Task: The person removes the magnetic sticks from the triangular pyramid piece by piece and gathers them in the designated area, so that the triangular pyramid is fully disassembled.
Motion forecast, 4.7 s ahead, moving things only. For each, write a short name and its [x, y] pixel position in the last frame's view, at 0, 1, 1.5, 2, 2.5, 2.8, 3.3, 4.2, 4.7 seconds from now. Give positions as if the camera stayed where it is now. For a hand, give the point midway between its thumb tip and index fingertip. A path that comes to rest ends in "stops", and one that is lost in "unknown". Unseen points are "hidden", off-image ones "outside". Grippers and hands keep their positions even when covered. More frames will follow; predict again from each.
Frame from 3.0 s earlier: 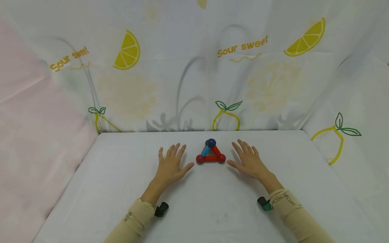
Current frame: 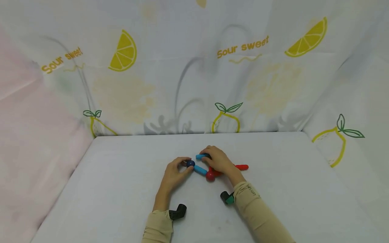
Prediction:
dark blue magnetic ball: [190, 164] [189, 150] [194, 146] [184, 152] stops
dark blue magnetic ball: [208, 156] [218, 155] [218, 155] [218, 155] [218, 155] [218, 155] [218, 156] [216, 161] [215, 161]
red magnetic ball: [210, 176] [213, 171] [215, 169] [214, 170] [215, 171] [214, 172] [216, 178] [217, 184] [217, 184]
light blue magnetic stick: [201, 171] [203, 170] [205, 171] [204, 172] [196, 170] [183, 164] [180, 165] stops
light blue magnetic stick: [201, 157] [207, 156] [207, 156] [207, 156] [207, 156] [207, 156] [208, 158] [206, 163] [206, 165]
red magnetic stick: [217, 173] hidden hidden hidden hidden hidden hidden [224, 179] [224, 180]
left hand: [188, 164] [186, 149] [189, 145] [205, 173] [198, 172] [184, 165] [179, 165] [206, 163] [205, 165]
right hand: [198, 158] [202, 173] [208, 175] [208, 175] [208, 174] [209, 175] [210, 173] [213, 161] [213, 161]

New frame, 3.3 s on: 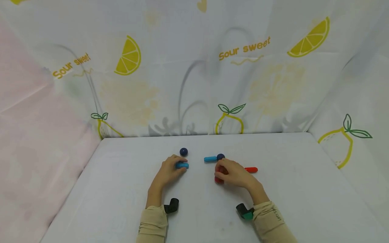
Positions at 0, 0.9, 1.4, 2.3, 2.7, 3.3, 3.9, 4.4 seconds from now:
dark blue magnetic ball: [221, 157] [219, 162] [218, 162] [218, 162] [216, 165] [209, 168] [204, 160] [195, 153]
red magnetic ball: [219, 179] [220, 185] [220, 185] [220, 185] [220, 188] [222, 190] hidden hidden
light blue magnetic stick: [210, 159] [209, 164] [208, 166] [183, 169] [182, 171] [180, 174] stops
red magnetic stick: [251, 169] [251, 171] [251, 171] [253, 170] [251, 169] [250, 167] [243, 162] [246, 165]
red magnetic stick: [218, 169] [219, 173] [220, 174] [220, 174] [218, 176] [216, 179] stops
left hand: [183, 166] [209, 164] [208, 166] [182, 171] [202, 163] [208, 170] [203, 160] [193, 152]
right hand: [213, 174] [216, 162] [215, 162] [220, 165] [218, 169] [217, 167] [209, 177] [213, 184]

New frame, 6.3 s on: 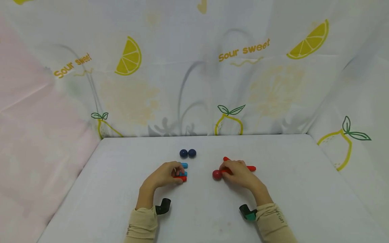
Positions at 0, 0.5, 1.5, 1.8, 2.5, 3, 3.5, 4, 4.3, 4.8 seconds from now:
red magnetic ball: [217, 175] [211, 173] [209, 174] [206, 161] [202, 152] stops
red magnetic stick: [250, 168] [246, 171] [245, 170] [245, 170] [238, 170] [238, 169] [228, 163] [212, 167] [212, 167] [210, 169]
red magnetic stick: [225, 173] [219, 172] [218, 172] [218, 172] [214, 177] [213, 179] [222, 185] hidden hidden hidden
red magnetic stick: [227, 159] [223, 160] [221, 161] [221, 161] [214, 164] [216, 166] [214, 173] [212, 174] [213, 175] [204, 180]
left hand: [179, 179] [209, 174] [210, 177] [206, 164] [201, 152] [212, 167] [211, 174] [209, 177] [209, 177] [200, 182]
right hand: [218, 174] [213, 172] [213, 175] [212, 175] [207, 180] [212, 180] [216, 185] [225, 178] [218, 173] [216, 173]

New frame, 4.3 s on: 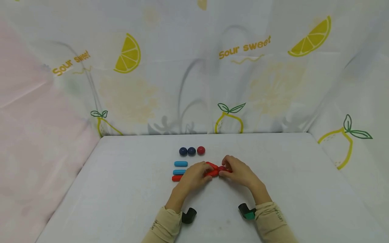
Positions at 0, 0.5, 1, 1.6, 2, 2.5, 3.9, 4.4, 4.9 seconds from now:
red magnetic ball: [222, 171] [221, 170] [222, 172] [222, 172] [222, 174] [216, 177] stops
red magnetic stick: [212, 165] [210, 168] [210, 171] [211, 171] [210, 173] [207, 178] hidden [178, 183] [178, 183]
red magnetic stick: [213, 173] [204, 179] [181, 180] [181, 178] [177, 178] stops
left hand: [209, 176] [200, 181] [176, 181] [175, 179] [203, 173] [206, 180] [206, 176] [217, 179] [217, 177]
right hand: [218, 172] [216, 172] [217, 173] [217, 174] [216, 175] [212, 177] [220, 180] [225, 183] [225, 183]

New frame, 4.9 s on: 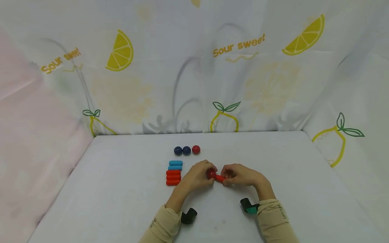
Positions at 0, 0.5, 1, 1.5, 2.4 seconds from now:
red magnetic ball: [211, 174] [212, 174] [209, 155] [207, 149] [204, 149]
left hand: [212, 177] [212, 178] [209, 156] [206, 148] [212, 176]
right hand: [220, 183] [221, 183] [220, 183] [221, 181] [215, 175]

